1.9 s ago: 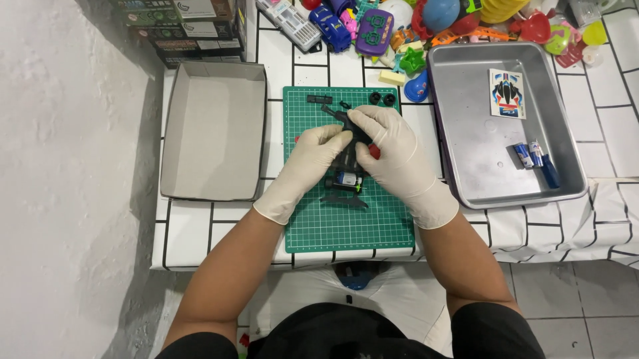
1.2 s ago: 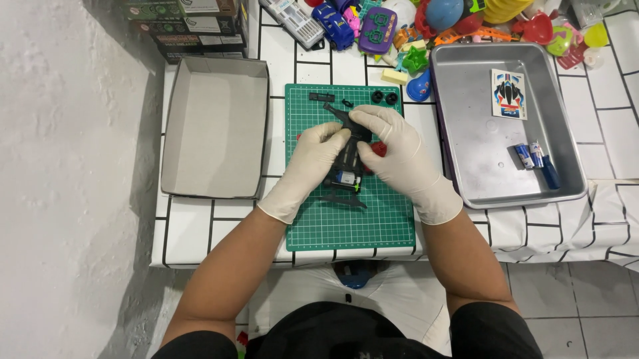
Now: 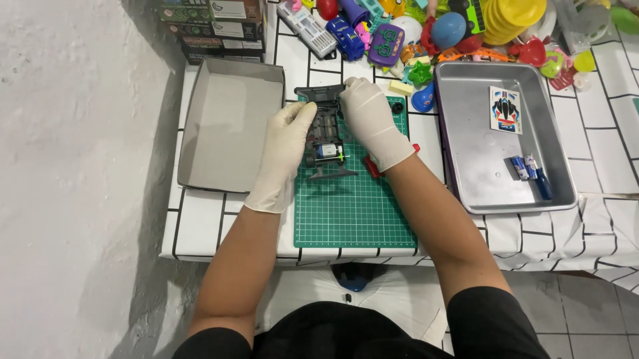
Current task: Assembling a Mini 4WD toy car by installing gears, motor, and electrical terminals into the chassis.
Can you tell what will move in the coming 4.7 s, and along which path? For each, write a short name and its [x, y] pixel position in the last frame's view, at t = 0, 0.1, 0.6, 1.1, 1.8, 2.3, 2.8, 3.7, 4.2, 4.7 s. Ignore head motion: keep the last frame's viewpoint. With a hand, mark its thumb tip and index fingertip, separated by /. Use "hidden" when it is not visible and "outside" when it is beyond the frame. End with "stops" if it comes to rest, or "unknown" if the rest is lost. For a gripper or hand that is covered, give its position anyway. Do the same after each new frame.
black Mini 4WD chassis with motor: [326, 133] [327, 133] [341, 158] [352, 196] [346, 197] [344, 203] [343, 196] [344, 205] stops
flat black plastic gear cover: hidden hidden [396, 134] [381, 220] [366, 221] [361, 223] [364, 234] [346, 180] stops
left hand: [326, 104]/[320, 104] [328, 104]/[320, 104] [340, 133]/[339, 132] [352, 173]/[346, 170] [339, 208]/[330, 182] [340, 213]/[332, 188] [362, 225]/[368, 213] [339, 179]/[340, 172] stops
right hand: [354, 99]/[349, 94] [352, 100]/[349, 95] [401, 138]/[394, 132] [379, 220]/[378, 218] [372, 223]/[368, 220] [368, 227]/[363, 223] [368, 230]/[361, 230] [359, 182]/[358, 172] stops

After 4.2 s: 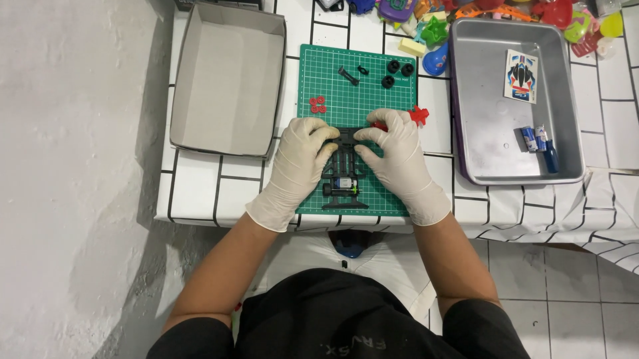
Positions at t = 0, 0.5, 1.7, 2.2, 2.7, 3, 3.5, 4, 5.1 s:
black Mini 4WD chassis with motor: [344, 168] [344, 167] [342, 167] [342, 166] [342, 167] [344, 167] [360, 152] [360, 140] [361, 144]
flat black plastic gear cover: [345, 140] [345, 140] [344, 139] [344, 138] [344, 138] [347, 139] [364, 132] [367, 123] [368, 126]
left hand: [338, 143]/[338, 137] [338, 146]/[339, 133] [335, 144]/[338, 135] [336, 141]/[338, 135] [337, 145]/[328, 141] [337, 144]/[332, 137] [353, 134]/[344, 121] [361, 125]/[359, 109] [361, 127]/[357, 114]
right hand: [359, 147]/[360, 140] [358, 146]/[358, 139] [351, 144]/[354, 137] [352, 147]/[357, 140] [353, 145]/[354, 139] [358, 147]/[358, 140] [372, 139]/[379, 125] [375, 132]/[378, 119] [371, 136]/[371, 125]

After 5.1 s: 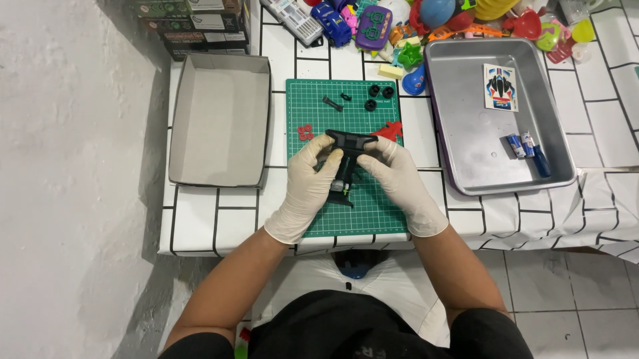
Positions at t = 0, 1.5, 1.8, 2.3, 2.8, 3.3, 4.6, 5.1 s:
right hand: [355, 159]/[355, 148] [363, 144]/[367, 136] [357, 152]/[362, 141] [355, 154]/[360, 143] [361, 149]/[369, 138] [351, 154]/[359, 140] stops

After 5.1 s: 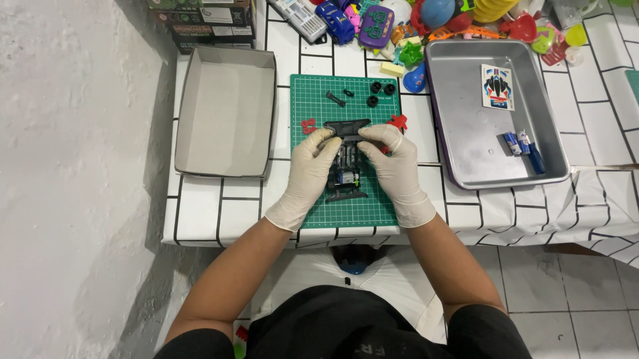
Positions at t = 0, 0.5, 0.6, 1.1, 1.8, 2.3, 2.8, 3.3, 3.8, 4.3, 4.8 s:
black Mini 4WD chassis with motor: [347, 160] [348, 159] [347, 159] [347, 163] [354, 123] [354, 130] [355, 129] [357, 142] [358, 143] [357, 141] [360, 133]
flat black plastic gear cover: [351, 138] [352, 140] [351, 140] [353, 145] [358, 101] [358, 108] [361, 109] [365, 122] [364, 122] [363, 119] [362, 114]
left hand: [341, 140]/[341, 131] [343, 142]/[344, 134] [344, 143]/[345, 133] [348, 146]/[347, 140] [351, 101]/[351, 99] [354, 105]/[351, 102] [360, 106]/[359, 103] [362, 119]/[362, 115] [362, 122]/[363, 119] [361, 121]/[364, 113] [355, 114]/[354, 105]
right hand: [356, 144]/[360, 130] [360, 143]/[364, 133] [359, 144]/[362, 134] [358, 151]/[362, 143] [364, 110]/[368, 106] [362, 114]/[364, 110] [370, 106]/[373, 86] [368, 122]/[372, 106] [368, 126]/[369, 106] [363, 121]/[368, 102] [370, 121]/[374, 115]

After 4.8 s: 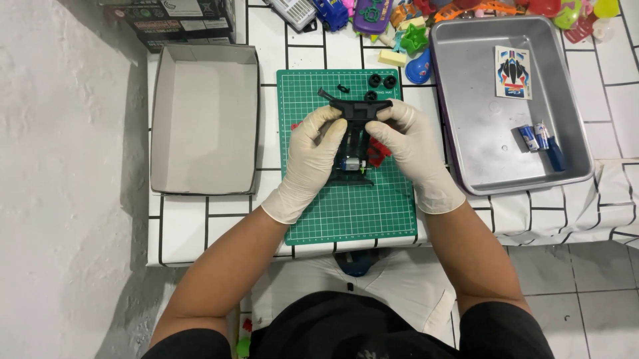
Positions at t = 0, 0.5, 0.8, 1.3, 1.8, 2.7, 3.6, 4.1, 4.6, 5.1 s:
black Mini 4WD chassis with motor: [355, 142] [356, 136] [353, 137] [351, 140] [351, 140] [349, 143] [345, 167] stops
flat black plastic gear cover: [357, 121] [360, 113] [356, 117] [356, 119] [355, 120] [353, 122] [342, 145] stops
left hand: [349, 122]/[347, 112] [354, 122]/[351, 104] [352, 123]/[348, 106] [355, 124]/[350, 106] [352, 124]/[348, 103] [348, 123]/[346, 105] [296, 101]/[310, 88] [305, 103]/[318, 96] [322, 109]/[331, 105] [342, 128]/[341, 121]
right hand: [366, 127]/[371, 119] [373, 109]/[377, 83] [359, 123]/[365, 89] [362, 122]/[365, 90] [364, 123]/[363, 93] [364, 123]/[360, 96] [351, 148]/[343, 130] [370, 128]/[355, 114] [399, 108]/[387, 103] [378, 114]/[369, 104]

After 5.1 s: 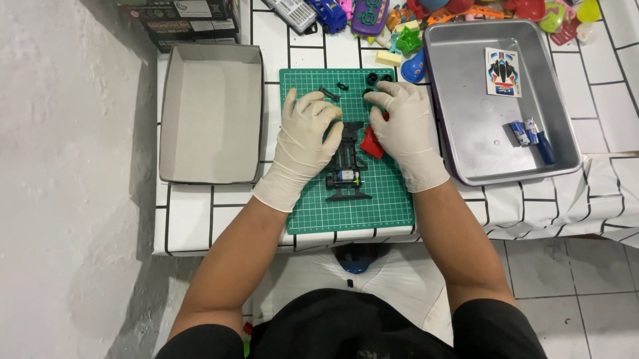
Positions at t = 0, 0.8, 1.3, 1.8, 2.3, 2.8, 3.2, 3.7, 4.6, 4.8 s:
black Mini 4WD chassis with motor: [345, 160] [345, 159] [342, 150] [342, 143] stops
flat black plastic gear cover: [347, 139] [346, 138] [344, 128] [344, 120] stops
black wheel with metal axle: [367, 94] [374, 106] [378, 95] [379, 100] [380, 105] [381, 109] [368, 113] [364, 116] [360, 116] [359, 113]
left hand: [342, 122]/[341, 115] [336, 144]/[346, 111] [334, 133]/[342, 100] [328, 125]/[342, 87] [328, 123]/[341, 85] [325, 120]/[336, 82] [328, 120]/[337, 83] [333, 120]/[340, 83] [335, 122]/[342, 86] [334, 119]/[338, 81]
right hand: [377, 109]/[367, 100] [369, 106]/[365, 103] [379, 96]/[371, 86] [385, 107]/[377, 104] [382, 109]/[369, 107] [380, 106]/[369, 97] [361, 124]/[364, 103] [356, 128]/[359, 109] [352, 126]/[361, 111] [352, 124]/[362, 113]

